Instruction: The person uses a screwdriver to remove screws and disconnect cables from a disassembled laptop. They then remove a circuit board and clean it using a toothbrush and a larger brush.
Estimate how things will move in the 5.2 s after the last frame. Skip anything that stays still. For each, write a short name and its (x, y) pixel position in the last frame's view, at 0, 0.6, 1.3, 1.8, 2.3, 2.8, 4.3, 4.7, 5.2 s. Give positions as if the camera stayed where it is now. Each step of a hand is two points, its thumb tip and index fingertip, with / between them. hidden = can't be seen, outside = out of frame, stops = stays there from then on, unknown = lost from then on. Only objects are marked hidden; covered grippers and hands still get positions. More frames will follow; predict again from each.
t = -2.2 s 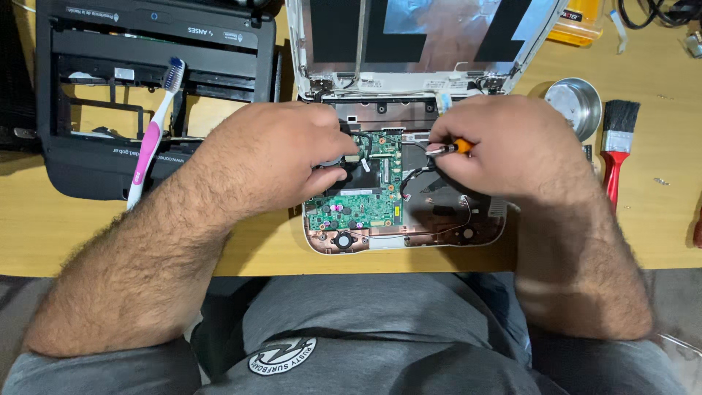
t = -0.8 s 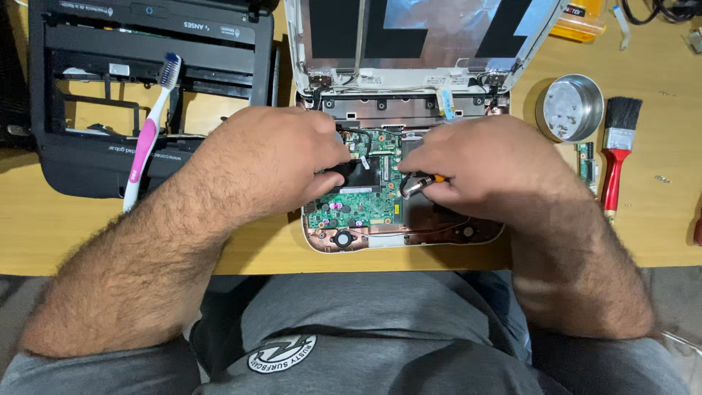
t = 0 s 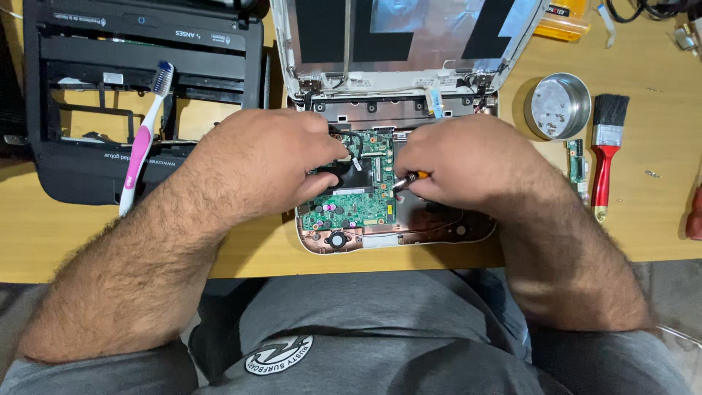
orange-handled screwdriver: (421, 174) (441, 150) (502, 126) (519, 115) (425, 137) (406, 135) (402, 143) (339, 146) (297, 107)
black cable with white connector: (399, 187) (415, 163) (468, 138) (482, 137) (400, 138) hidden hidden hidden hidden
left hand: (327, 186)/(332, 161) (337, 180)/(336, 160) (335, 182)/(337, 157) (336, 184)/(342, 155) (338, 184)/(329, 163) (342, 191)/(337, 167) (379, 147)/(352, 141) (317, 128)/(323, 133) (229, 49)/(269, 104)
right hand: (415, 183)/(407, 175) (442, 153)/(392, 137) (465, 126)/(448, 118) (490, 129)/(490, 113) (403, 148)/(404, 138) (392, 145)/(394, 135) (399, 154)/(396, 134) (398, 149)/(399, 137) (396, 150)/(398, 140)

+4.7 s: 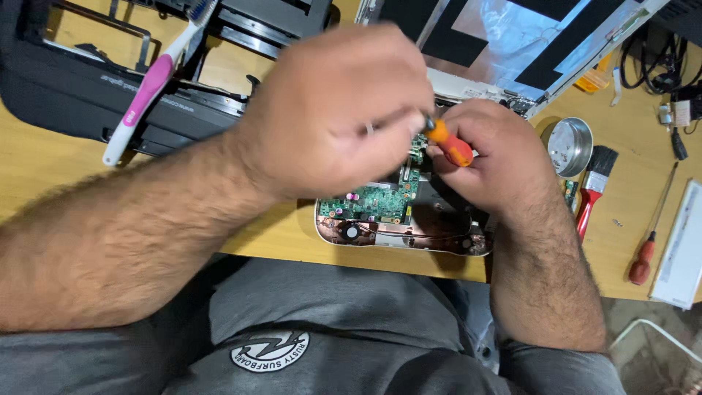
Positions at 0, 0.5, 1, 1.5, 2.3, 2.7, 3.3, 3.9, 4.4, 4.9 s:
orange-handled screwdriver: (443, 137) (403, 84) (367, 177) (363, 184) (381, 174) (460, 132) (645, 218) (534, 242) (501, 241) (501, 241)
black cable with white connector: hidden hidden (431, 153) (426, 152) (441, 141) (480, 164) stops
left hand: (418, 112)/(419, 118) outside/(358, 71) (366, 117)/(350, 126) (365, 135)/(356, 141) (372, 131)/(362, 147) (417, 87)/(424, 97) (415, 143)/(411, 138) (404, 143)/(403, 134) (383, 188)/(386, 168) (459, 204)/(465, 186)
right hand: (434, 151)/(436, 140) (428, 152)/(432, 142) (426, 151)/(430, 146) (421, 149)/(426, 144) (451, 136)/(451, 117) (441, 170)/(445, 118) (631, 219)/(648, 195) (530, 259)/(524, 244) (497, 265)/(510, 255) (582, 269)/(588, 257)

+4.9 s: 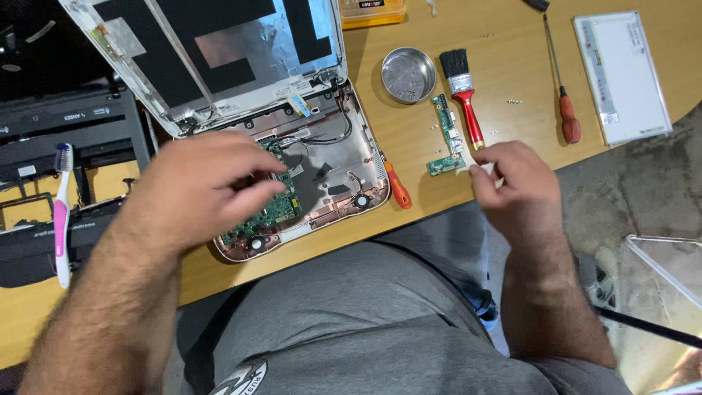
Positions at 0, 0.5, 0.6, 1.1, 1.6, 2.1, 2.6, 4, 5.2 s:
pink and white toothbrush: (61, 214) (61, 214) (61, 214) (61, 214) (61, 214) (61, 214) (61, 214) (100, 288) (338, 184)
small L-shaped green circuit board: (450, 134) (446, 129) (445, 128) (439, 128) (452, 118) (275, 175) (207, 115) (246, 131) (262, 153)
left hand: (282, 187)/(287, 170) (330, 212)/(324, 209) (327, 211)/(319, 207) (325, 212)/(325, 208) (327, 212)/(325, 207) (311, 184)/(293, 177) (233, 115)/(241, 92) (264, 128)/(272, 105) (294, 173)/(292, 141)
right hand: (477, 169)/(476, 157) (457, 148)/(468, 129) (454, 148)/(467, 131) (452, 147)/(465, 131) (473, 140)/(483, 128) (326, 186)/(331, 163) (336, 154)/(347, 142) (128, 376)/(164, 346) (353, 205)/(340, 187)

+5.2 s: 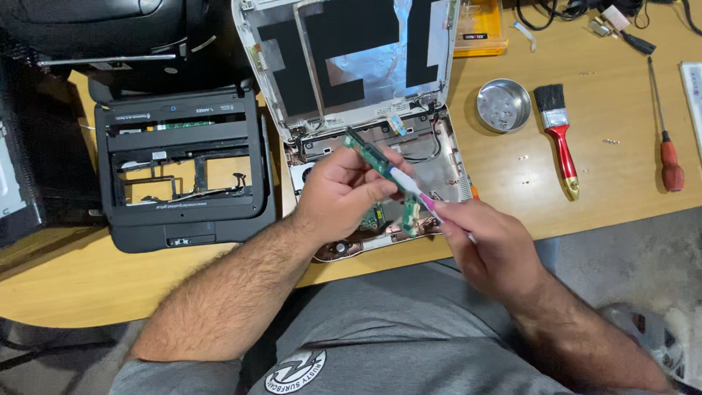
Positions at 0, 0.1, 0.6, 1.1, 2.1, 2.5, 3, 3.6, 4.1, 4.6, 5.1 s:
pink and white toothbrush: (428, 202) (431, 202) (431, 202) (431, 202) (462, 199) (458, 215) (454, 212) (454, 206) (451, 205) (427, 222) (428, 224)
small L-shaped green circuit board: (382, 166) (372, 156) (415, 209) (419, 209) (408, 203) (412, 199) (412, 194) (403, 190) (401, 187) (374, 186) (373, 193)
left hand: (397, 186)/(397, 157) (386, 174)/(389, 147) (407, 210)/(415, 189) (416, 216)/(412, 211) (399, 212)/(431, 178) (399, 218)/(434, 184) (406, 222)/(436, 184) (400, 200)/(427, 183) (397, 201)/(422, 182) (394, 208)/(404, 187) (399, 215)/(409, 195)
right hand: (442, 224)/(431, 204) (446, 227)/(435, 208) (446, 225)/(435, 206) (446, 225)/(435, 204) (472, 202)/(468, 191) (465, 220)/(460, 202) (461, 219)/(452, 203) (461, 219)/(458, 207) (462, 213)/(456, 203) (435, 227)/(429, 210) (434, 233)/(433, 218)

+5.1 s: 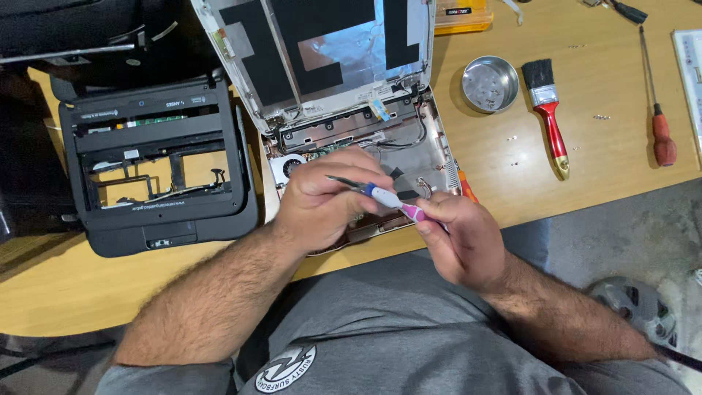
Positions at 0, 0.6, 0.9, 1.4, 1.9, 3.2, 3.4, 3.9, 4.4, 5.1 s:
pink and white toothbrush: (414, 212) (416, 208) (419, 205) (437, 204) (428, 204) (434, 199) (448, 191) (431, 198) (426, 194) (421, 196)
small L-shaped green circuit board: (351, 183) (356, 178) (361, 176) (361, 174) (364, 171) (350, 171) (343, 146) (349, 149) (373, 170) (366, 160)
left hand: (379, 206)/(389, 184) (379, 199)/(388, 177) (381, 198)/(391, 179) (377, 182)/(377, 162) (379, 185)/(377, 165) (364, 177)/(354, 165) (344, 148)/(335, 136) (349, 146)/(329, 124) (390, 193)/(370, 155) (386, 190)/(355, 146)
right hand: (421, 221)/(418, 205) (424, 217)/(422, 200) (427, 214)/(425, 198) (447, 214)/(441, 193) (439, 209)/(427, 190) (443, 203)/(436, 189) (459, 199)/(447, 180) (442, 202)/(434, 189) (436, 201)/(429, 187) (429, 203)/(424, 187)

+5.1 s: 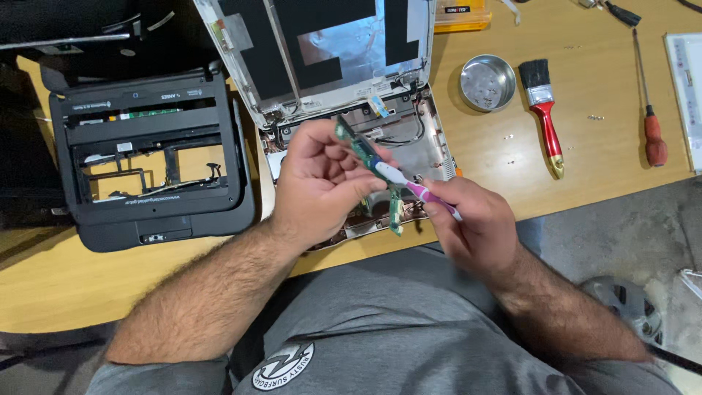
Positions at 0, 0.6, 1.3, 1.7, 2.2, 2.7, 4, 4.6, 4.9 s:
pink and white toothbrush: (420, 192) (414, 190) (421, 206) (423, 183) (406, 202) (417, 189) (398, 220) (405, 220) (394, 229)
left hand: (387, 185)/(356, 140) (380, 180)/(354, 132) (368, 168)/(369, 126) (376, 169)/(372, 129) (378, 171)/(371, 132) (369, 162)/(362, 123) (362, 166)/(354, 129) (361, 167)/(351, 130) (364, 169)/(358, 132)
right hand: (429, 199)/(424, 183) (422, 201)/(418, 184) (429, 206)/(422, 195) (431, 185)/(429, 171) (418, 200)/(413, 188) (432, 192)/(427, 174) (411, 214)/(408, 222) (422, 216)/(414, 216) (406, 222)/(405, 222)

